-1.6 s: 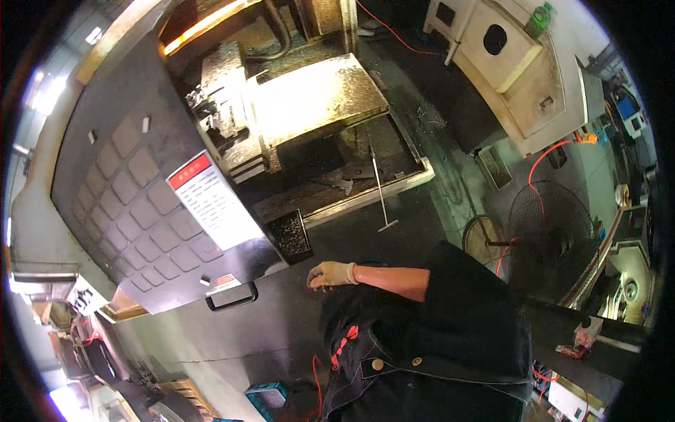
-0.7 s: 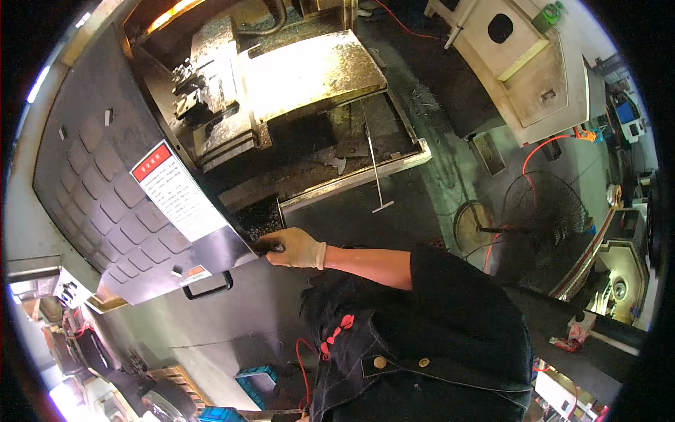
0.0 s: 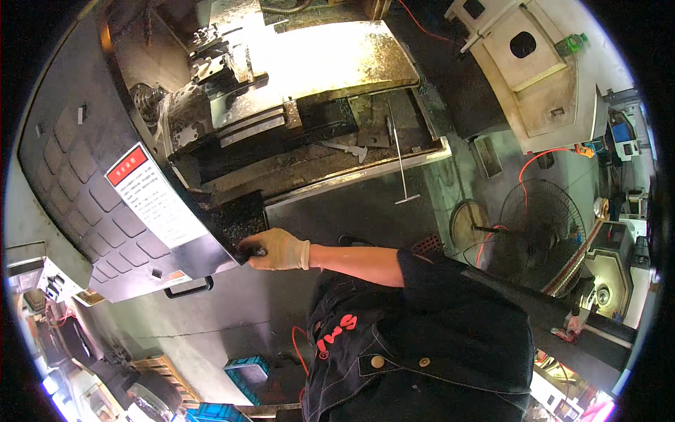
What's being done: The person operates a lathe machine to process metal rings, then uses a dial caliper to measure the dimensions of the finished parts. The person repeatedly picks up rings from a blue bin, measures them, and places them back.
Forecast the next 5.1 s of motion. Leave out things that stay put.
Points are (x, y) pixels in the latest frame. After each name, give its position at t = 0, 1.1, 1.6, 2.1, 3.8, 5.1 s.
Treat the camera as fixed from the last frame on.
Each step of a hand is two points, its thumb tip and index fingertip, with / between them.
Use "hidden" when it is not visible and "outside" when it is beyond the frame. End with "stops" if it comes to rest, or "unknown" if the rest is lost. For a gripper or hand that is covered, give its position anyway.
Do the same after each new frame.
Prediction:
dark sliding lathe door with warning label: (92, 192) (53, 211) stops
yellow air blow gun with orange hose: hidden hidden hidden (239, 376) (187, 121) (165, 161)
metal ring: hidden (335, 226) hidden hidden hidden (165, 88)
left hand: (264, 379)/(257, 386) (267, 381)/(261, 388) (272, 392)/(267, 400) (253, 363)/(242, 364) (191, 130)/(188, 136) (170, 166)/(171, 171)
right hand: (253, 263)/(243, 246) (327, 216)/(320, 215) (321, 84)/(329, 72) (238, 193)/(232, 186) (214, 165)/(215, 171) (163, 98)/(165, 83)

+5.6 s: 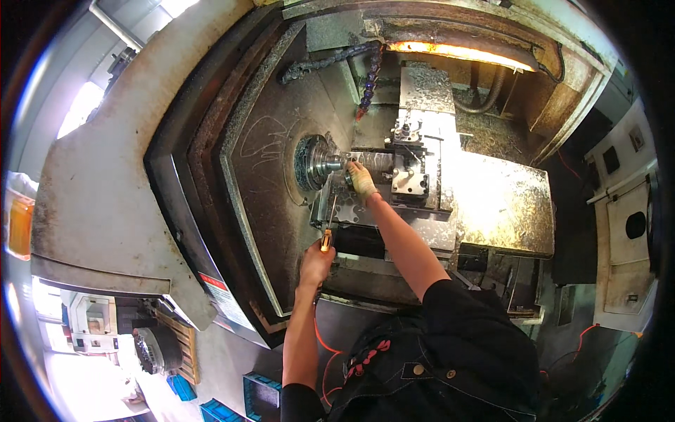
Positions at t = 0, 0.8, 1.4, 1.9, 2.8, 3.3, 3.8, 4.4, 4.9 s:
dark sliding lathe door with warning label: (188, 248) (188, 248) (188, 248) (188, 248) (188, 248) (188, 248) (218, 283) (229, 267) (245, 325)
yellow air blow gun with orange hose: (327, 241) (326, 280) (221, 367) (192, 324) (192, 322) (225, 338) (209, 330) (206, 331) (319, 377)
metal ring: (349, 164) hidden hidden hidden hidden (299, 336) (290, 350) (305, 354) (357, 385)
metal ring: (349, 178) (346, 161) (336, 163) (338, 165) (338, 163) hidden hidden (320, 205) hidden
left hand: (333, 247)/(328, 247) (334, 280)/(329, 275) (226, 360)/(218, 351) (193, 325)/(189, 311) (193, 322)/(187, 311) (227, 338)/(221, 331) (209, 329)/(205, 325) (214, 330)/(209, 317) (320, 378)/(324, 372)
right hand: (350, 159)/(350, 159) (341, 164)/(345, 154) (348, 157)/(353, 150) (351, 151)/(353, 148) (358, 144)/(361, 139) (306, 317)/(306, 310) (287, 332)/(292, 326) (294, 335)/(292, 323) (361, 367)/(357, 363)

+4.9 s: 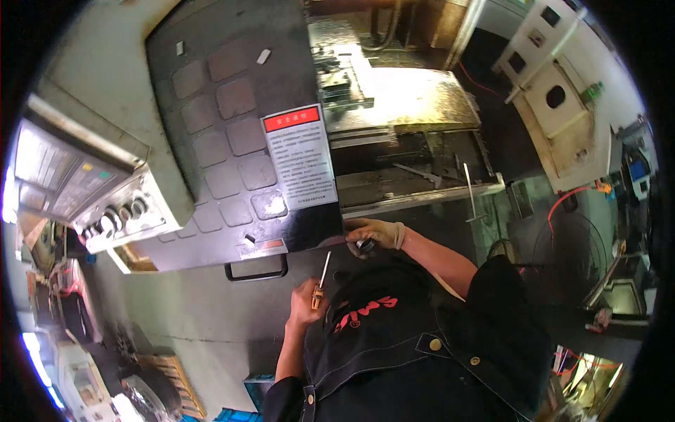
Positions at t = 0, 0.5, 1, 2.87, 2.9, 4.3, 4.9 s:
dark sliding lathe door with warning label: (232, 142) (289, 112) (299, 150) stops
yellow air blow gun with orange hose: (317, 295) (362, 287) (422, 281) (421, 302) (420, 304) (318, 274) (318, 274)
metal ring: (363, 246) (420, 233) (448, 227) (438, 249) (437, 251) (413, 265) (415, 298)
left hand: (319, 296)/(321, 286) (362, 291)/(359, 278) (409, 288)/(406, 280) (410, 312)/(405, 302) (410, 314)/(404, 303) (422, 267)/(413, 247) (416, 292)/(403, 289)
right hand: (356, 237)/(350, 246) (408, 223)/(397, 227) (455, 212)/(449, 215) (444, 237)/(434, 240) (443, 238)/(432, 242) (407, 257)/(395, 251) (421, 184)/(422, 184)

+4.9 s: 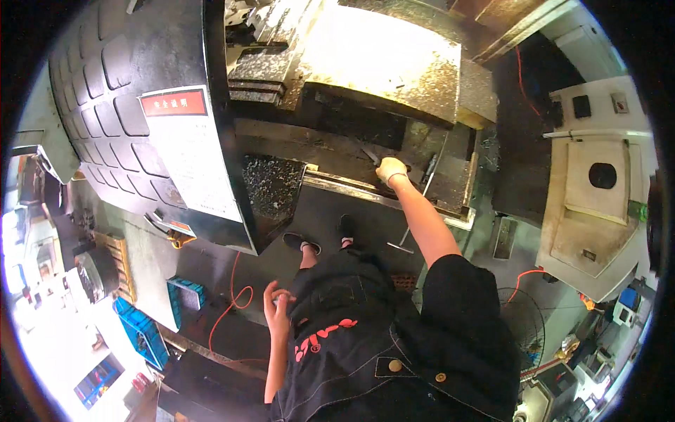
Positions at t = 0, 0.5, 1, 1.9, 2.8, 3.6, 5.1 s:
metal ring: (281, 299) (282, 309) (273, 301) (187, 322) (166, 317) (172, 312) hidden
steel dial caliper: (373, 157) (379, 144) (319, 263) (201, 303) (188, 296) (203, 287) (302, 293)
left hand: (283, 294)/(276, 283) (287, 311)/(284, 296) (273, 290)/(283, 291) (187, 317)/(191, 321) (169, 314)/(171, 319) (176, 308)/(178, 311) (225, 302)/(230, 301)
right hand: (379, 169)/(382, 169) (381, 163)/(383, 163) (315, 282)/(316, 256) (209, 314)/(204, 295) (200, 306)/(185, 287) (212, 300)/(197, 276) (319, 297)/(318, 289)

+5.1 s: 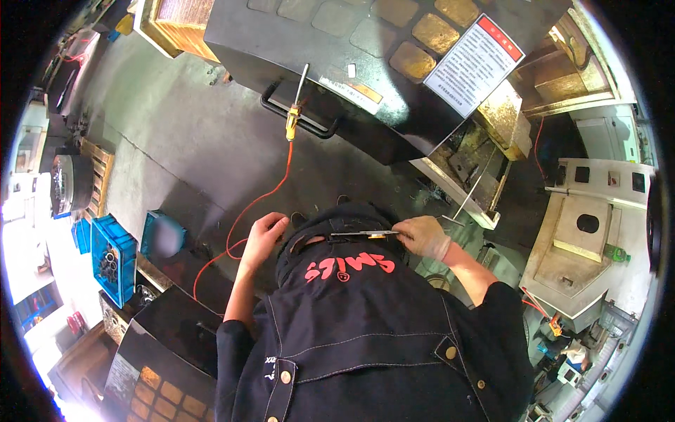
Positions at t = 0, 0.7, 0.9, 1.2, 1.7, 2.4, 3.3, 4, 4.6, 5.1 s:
metal ring: hidden (287, 216) (281, 203) (271, 182) (244, 164) (251, 165) (259, 164) (326, 143) (333, 152) (322, 155)
steel dial caliper: (374, 233) (364, 203) (347, 183) (325, 158) (308, 131) (308, 138) (307, 148) (377, 152) (382, 153) (366, 159)
left hand: (286, 221)/(286, 223) (280, 219)/(281, 201) (280, 214)/(275, 193) (276, 203)/(251, 150) (240, 188)/(222, 147) (234, 183)/(238, 148) (241, 180)/(250, 153) (304, 141)/(327, 138) (316, 154)/(336, 147) (302, 160)/(326, 141)
right hand: (398, 238)/(397, 230) (380, 221)/(380, 216) (355, 206)/(361, 198) (337, 180)/(350, 163) (325, 160)/(339, 138) (326, 166)/(341, 148) (335, 177)/(348, 154) (388, 183)/(387, 169) (395, 182)/(396, 164) (378, 187)/(381, 166)

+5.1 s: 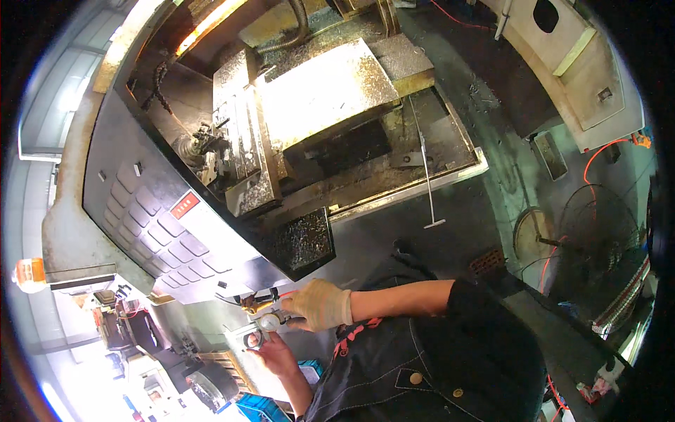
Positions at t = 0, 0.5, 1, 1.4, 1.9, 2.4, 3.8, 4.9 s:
steel dial caliper: (270, 322) (272, 322) (264, 307) (259, 312) (261, 315) (259, 320) (257, 321) (254, 326)
left hand: (245, 352)/(247, 333) (250, 354)/(256, 339) (252, 355)/(247, 329) (250, 364)/(243, 341) (253, 361)/(245, 342) (250, 365)/(243, 342) stops
right hand: (294, 325)/(290, 307) (297, 324)/(295, 305) (289, 311)/(285, 288) (284, 322)/(284, 291) (283, 329)/(287, 298) (284, 322)/(272, 304) (284, 321)/(275, 301) (277, 329)/(274, 304)

